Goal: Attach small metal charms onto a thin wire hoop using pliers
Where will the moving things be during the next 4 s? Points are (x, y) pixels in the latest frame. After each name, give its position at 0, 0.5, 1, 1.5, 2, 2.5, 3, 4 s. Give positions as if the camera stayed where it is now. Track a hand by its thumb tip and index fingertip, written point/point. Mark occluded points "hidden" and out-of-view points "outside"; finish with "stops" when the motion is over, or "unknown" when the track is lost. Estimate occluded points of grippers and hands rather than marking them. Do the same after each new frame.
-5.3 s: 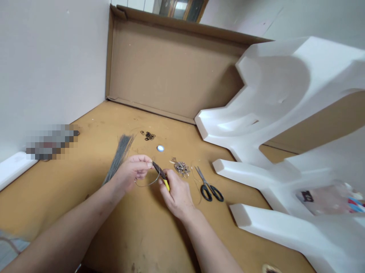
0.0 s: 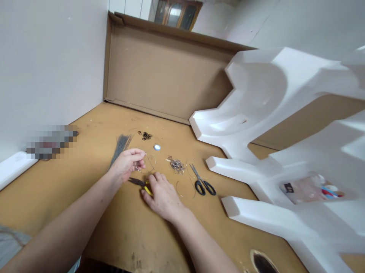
thin wire hoop with small charms: (145, 162) (147, 166) (152, 177) (153, 181) (151, 183) (151, 180) (154, 179) (153, 168)
left hand: (146, 154)/(144, 155) (151, 157)/(148, 158) (156, 169)/(154, 170) (156, 173)/(153, 175) (156, 175)/(153, 178) (155, 170)/(154, 175) (157, 173)/(152, 175) (146, 160)/(148, 162)
right hand: (143, 190)/(145, 185) (155, 176)/(150, 178) (161, 171)/(159, 174) (162, 175)/(163, 178) (160, 177)/(161, 180) (160, 173)/(161, 176) (162, 173)/(163, 176) (159, 167)/(154, 169)

